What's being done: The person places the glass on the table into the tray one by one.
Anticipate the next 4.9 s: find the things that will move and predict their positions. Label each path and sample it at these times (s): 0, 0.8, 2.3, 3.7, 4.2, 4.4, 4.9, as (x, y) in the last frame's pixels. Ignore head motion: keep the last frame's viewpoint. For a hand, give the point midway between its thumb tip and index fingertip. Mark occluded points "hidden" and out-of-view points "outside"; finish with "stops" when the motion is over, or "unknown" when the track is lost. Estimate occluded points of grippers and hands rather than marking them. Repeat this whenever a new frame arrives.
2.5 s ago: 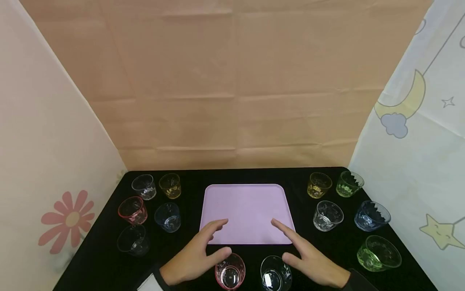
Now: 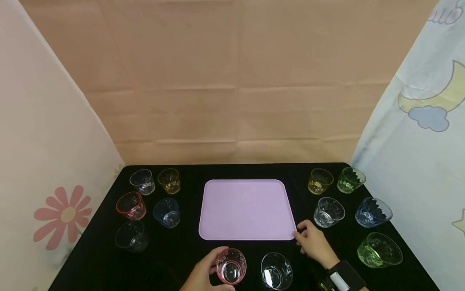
pink glass: (231, 266) (218, 212) (214, 187) (213, 180) stops
left hand: (234, 270) (222, 215) (216, 188) (213, 181) (211, 184) (209, 185) (243, 191)

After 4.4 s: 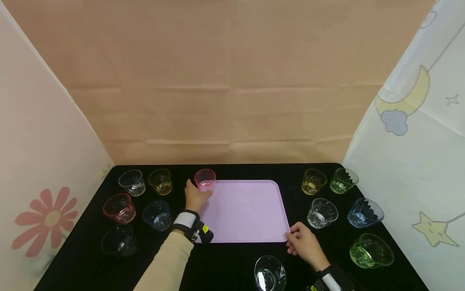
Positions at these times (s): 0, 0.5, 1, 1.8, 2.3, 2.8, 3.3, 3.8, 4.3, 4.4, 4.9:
smoky grey glass: (270, 274) (270, 274) (270, 274) (270, 274) (271, 274) (270, 275) (261, 256) (230, 224) (210, 210) (207, 209) (204, 205)
left hand: (202, 186) (236, 193) (256, 245) (274, 273) (277, 276) (278, 280) (270, 263) (239, 228) (215, 215) (212, 213) (207, 208)

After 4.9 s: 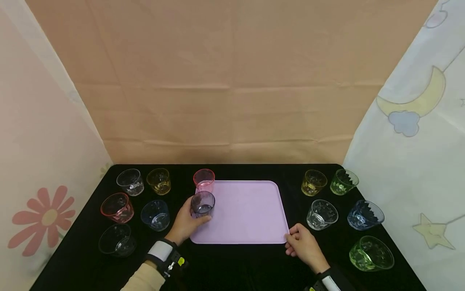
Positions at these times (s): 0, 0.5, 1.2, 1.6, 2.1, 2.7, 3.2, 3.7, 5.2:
left hand: (206, 208) (204, 206) (203, 205) (203, 204) (203, 204) (203, 204) (202, 204) (202, 203) (99, 227)

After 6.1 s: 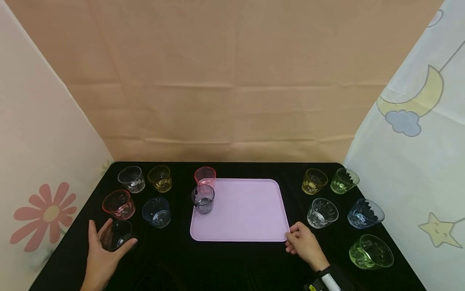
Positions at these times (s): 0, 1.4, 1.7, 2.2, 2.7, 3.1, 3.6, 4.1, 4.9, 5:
smoky grey glass: (118, 236) (141, 227) (152, 225) (189, 222) (195, 220) (197, 219) (199, 218) stops
left hand: (110, 230) (146, 224) (160, 222) (196, 221) (200, 218) (202, 217) (204, 217) (204, 218) (193, 214) (186, 212)

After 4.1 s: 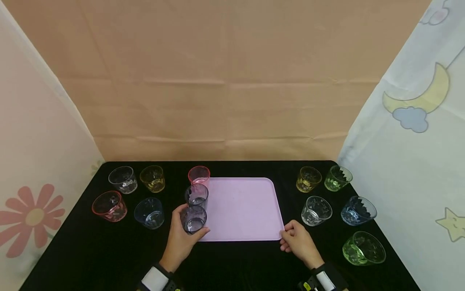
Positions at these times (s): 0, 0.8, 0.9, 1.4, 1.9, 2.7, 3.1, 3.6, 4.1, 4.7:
left hand: (198, 219) (186, 214) (179, 212) (179, 214) (184, 218) (186, 222) stops
right hand: (287, 236) (287, 236) (287, 236) (287, 235) (288, 235) (287, 235) (289, 235) (303, 237) (387, 232) (396, 252)

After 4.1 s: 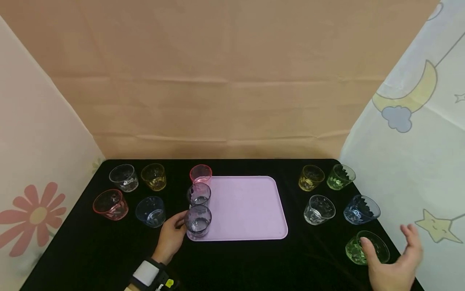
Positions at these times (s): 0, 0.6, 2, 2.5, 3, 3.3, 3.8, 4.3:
green glass: (366, 248) (366, 248) (374, 245) (336, 228) (270, 223) (256, 219) (241, 209) (229, 198)
right hand: (392, 233) (400, 252) (382, 239) (338, 225) (270, 223) (255, 220) (240, 211) (230, 199)

